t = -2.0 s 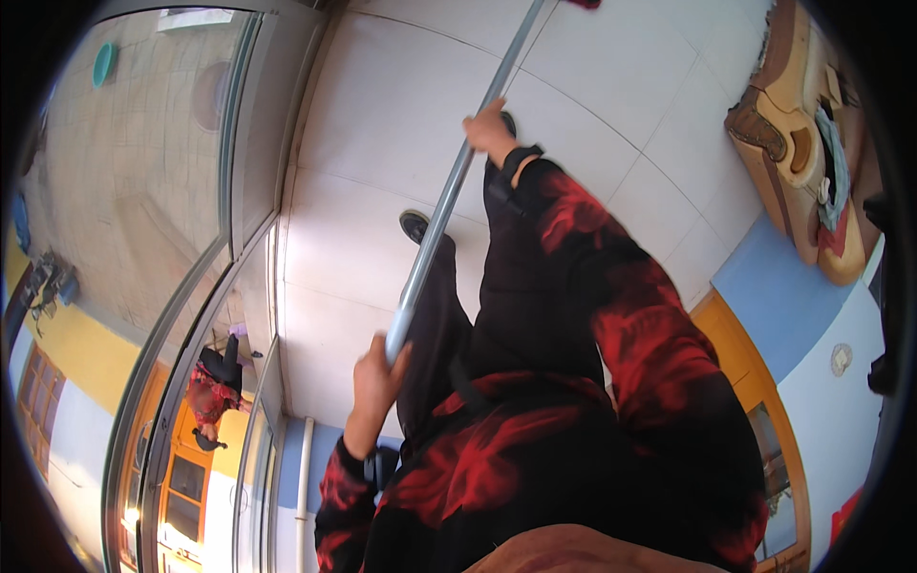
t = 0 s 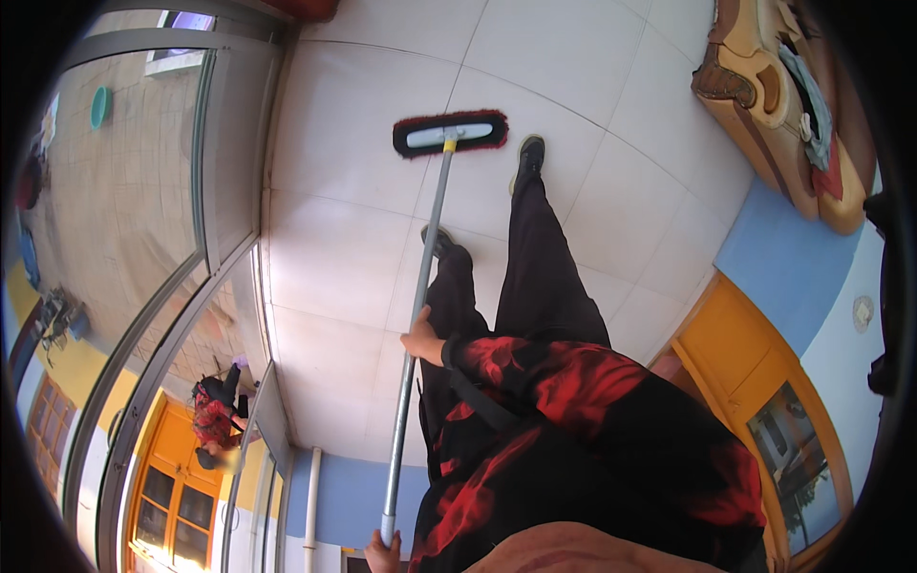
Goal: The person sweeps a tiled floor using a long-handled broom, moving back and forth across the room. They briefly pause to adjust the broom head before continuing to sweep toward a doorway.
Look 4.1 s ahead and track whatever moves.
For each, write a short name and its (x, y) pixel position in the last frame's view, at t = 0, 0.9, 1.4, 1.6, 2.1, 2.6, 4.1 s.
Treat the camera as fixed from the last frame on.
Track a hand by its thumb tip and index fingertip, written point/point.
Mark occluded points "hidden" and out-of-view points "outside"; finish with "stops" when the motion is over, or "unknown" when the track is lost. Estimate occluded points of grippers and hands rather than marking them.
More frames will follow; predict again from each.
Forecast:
long-handled broom with red and black bristles: (424, 279) (559, 115) (460, 289) (470, 265) (636, 114) (599, 194) (623, 238)
left hand: (396, 527)/(383, 532) (542, 222)/(516, 218) (395, 529)/(380, 531) (397, 520)/(381, 521) (632, 176)/(616, 168) (565, 343)/(548, 339) (575, 372)/(563, 369)
right hand: (405, 333)/(431, 307) (556, 85)/(566, 77) (434, 331)/(461, 304) (443, 310)/(473, 290) (625, 92)/(648, 90) (577, 168)/(576, 162) (615, 209)/(633, 196)

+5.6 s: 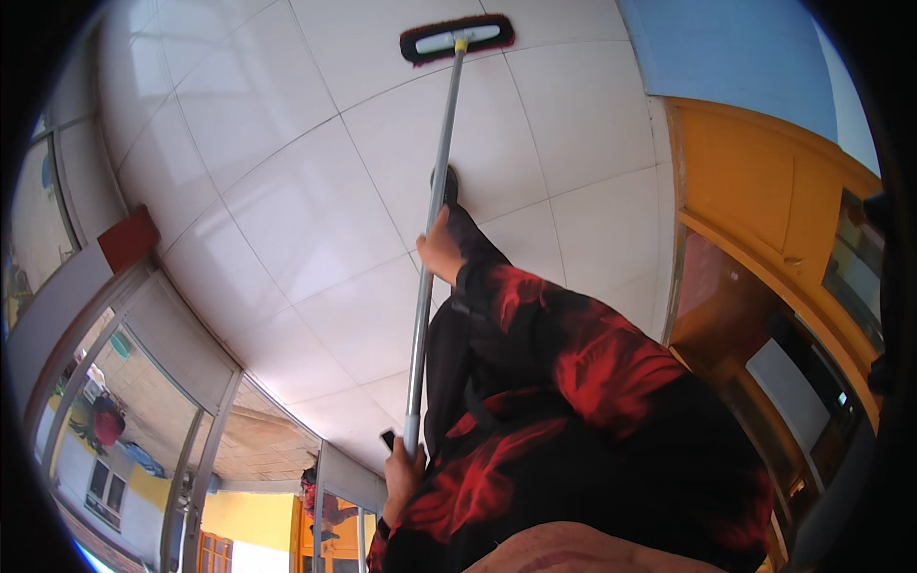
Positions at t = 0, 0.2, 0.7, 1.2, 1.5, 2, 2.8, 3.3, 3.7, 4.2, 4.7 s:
long-handled broom with red and black bristles: (434, 215) (439, 293) (491, 176) (540, 180) (527, 249) (563, 131) (580, 175) (574, 249) (553, 286) (553, 198) (457, 263)
left hand: (421, 446)/(406, 447) (429, 514)/(416, 514) (474, 393)/(460, 393) (530, 351)/(512, 352) (493, 501)/(477, 502) (564, 278)/(549, 278) (549, 336)/(535, 331) (465, 461)/(452, 452) (453, 496)/(445, 491) (516, 349)/(499, 341) (321, 473)/(308, 466)
right hand: (424, 241)/(451, 214) (425, 346)/(451, 315) (469, 198)/(489, 175) (525, 156)/(543, 136) (510, 301)/(531, 271) (547, 96)/(567, 84) (569, 143)/(597, 127) (535, 270)/(566, 260) (520, 295)/(528, 296) (535, 153)/(552, 149) (420, 286)/(456, 275)

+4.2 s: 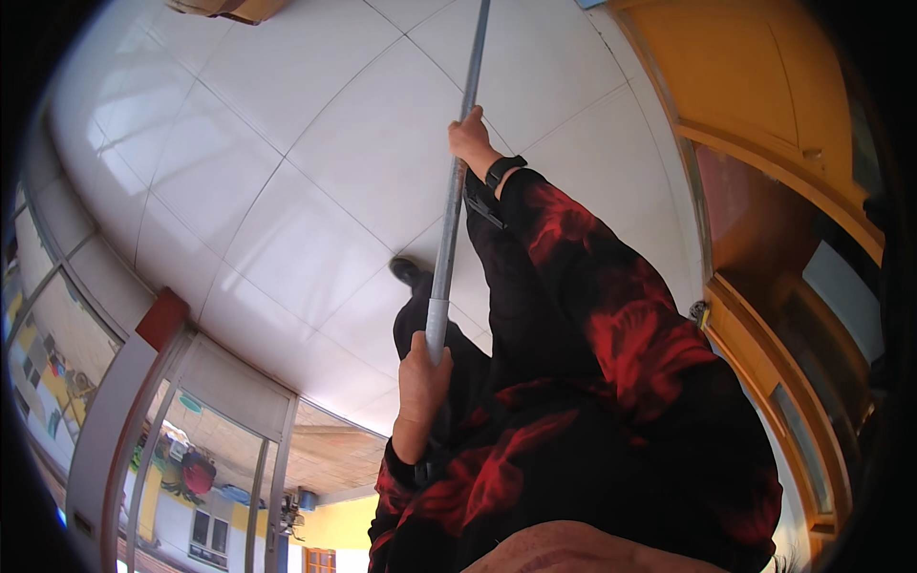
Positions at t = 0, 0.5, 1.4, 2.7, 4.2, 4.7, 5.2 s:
long-handled broom with red and black bristles: (458, 175) (398, 268) (508, 198) (567, 223) (494, 312) (467, 337) (468, 436)
left hand: (446, 350)/(427, 345) (329, 478)/(319, 474) (436, 317)/(424, 303) (500, 336)/(486, 323) (345, 445)/(325, 434) (241, 419)/(229, 407) (388, 413)/(396, 412)
right hand: (444, 129)/(464, 115) (376, 299)/(407, 278) (502, 172)/(530, 154) (550, 188)/(583, 179) (486, 322)/(466, 314) (444, 340)/(436, 342) (462, 411)/(457, 413)

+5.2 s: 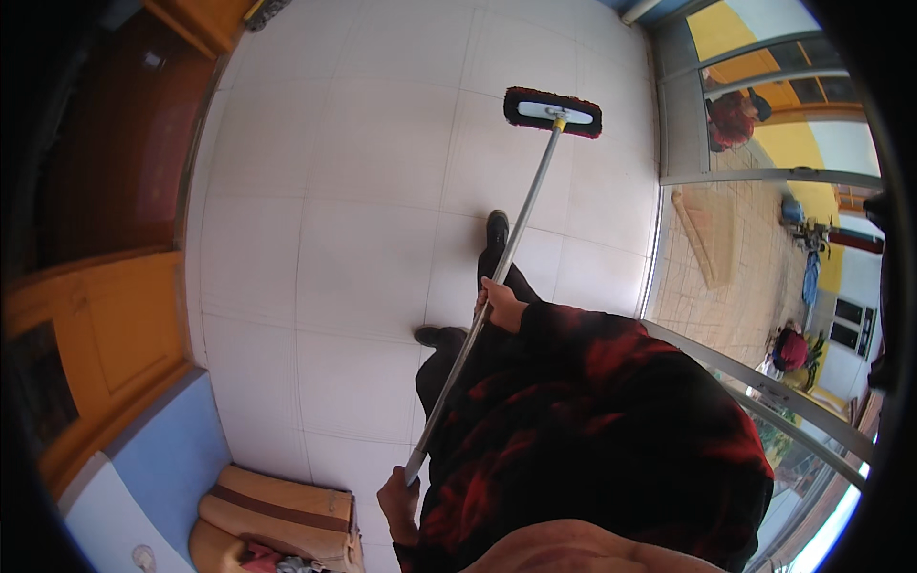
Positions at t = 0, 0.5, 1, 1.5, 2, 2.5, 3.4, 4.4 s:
long-handled broom with red and black bristles: (506, 262) (585, 213) (590, 93) (598, 18) (610, 13) (629, 88) (612, 51) (591, 37)
left hand: (413, 477)/(403, 479) (440, 376)/(428, 371) (509, 192)/(501, 183) (599, 63)/(590, 61) (637, 32)/(631, 33) (710, 168)/(706, 174) (666, 86)/(662, 92) (626, 56)/(623, 64)
right hand: (482, 279)/(483, 289) (554, 229)/(554, 236) (567, 113)/(569, 117) (582, 40)/(586, 42) (591, 12)/(593, 17) (625, 120)/(629, 115) (593, 62)/(586, 54) (570, 34)/(569, 35)

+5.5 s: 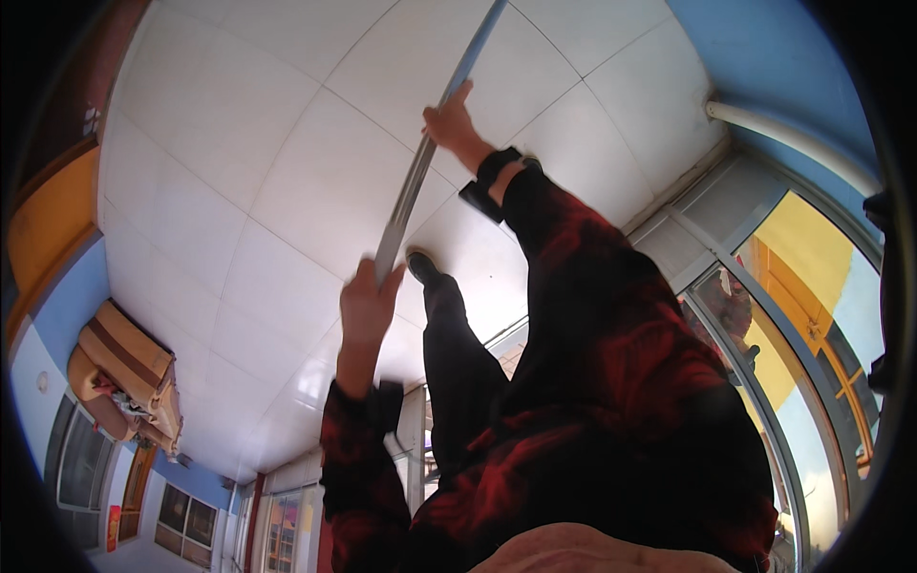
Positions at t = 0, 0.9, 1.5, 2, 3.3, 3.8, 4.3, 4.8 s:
long-handled broom with red and black bristles: (426, 152) (365, 302) (547, 215) (436, 315) (475, 368) (417, 371) (339, 313) (291, 238)
left hand: (403, 266)/(379, 278) (338, 524)/(326, 530) (476, 341)/(452, 338) (331, 494)/(318, 497) (365, 495)/(354, 492) (371, 510)/(361, 512) (334, 473)/(325, 465) (262, 429)/(262, 423)
right hand: (424, 107)/(463, 90) (347, 350)/(377, 320) (555, 163)/(563, 160) (408, 318)/(428, 315) (469, 351)/(471, 353) (412, 368)/(413, 369) (336, 320)/(346, 318) (305, 246)/(312, 252)

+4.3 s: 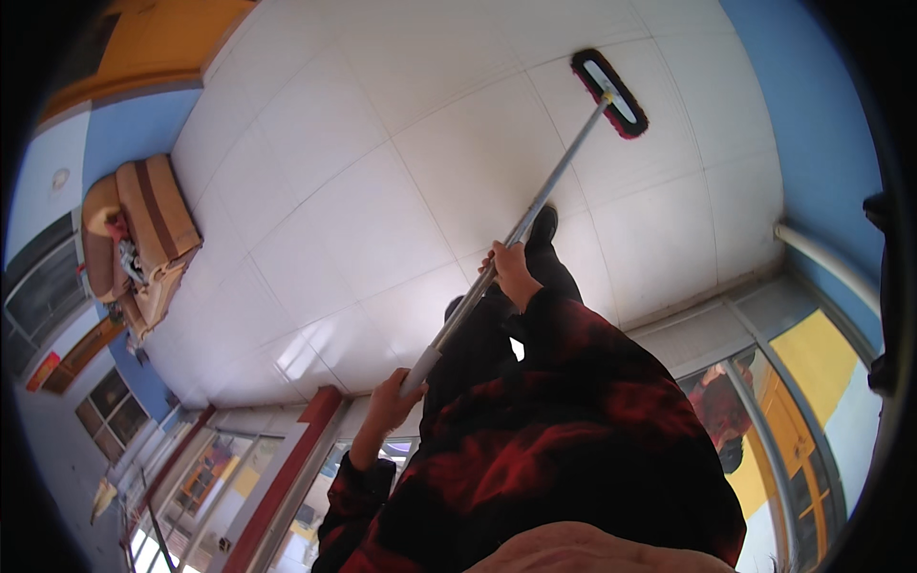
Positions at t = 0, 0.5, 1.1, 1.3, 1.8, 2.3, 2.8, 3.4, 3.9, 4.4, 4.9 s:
long-handled broom with red and black bristles: (521, 229) (530, 145) outside outside (474, 43) outside outside outside outside outside outside
left hand: (427, 387)/(411, 378) (404, 289)/(393, 289) (522, 12)/(503, 22) outside (259, 125)/(243, 139) (323, 18)/(306, 29) outside outside/(179, 9) outside outside outside
right hand: (493, 242)/(500, 246) (507, 166)/(509, 174) (595, 21)/(597, 28) (609, 5)/(613, 15) (420, 95)/(437, 82) (482, 8)/(493, 14) outside outside outside outside outside

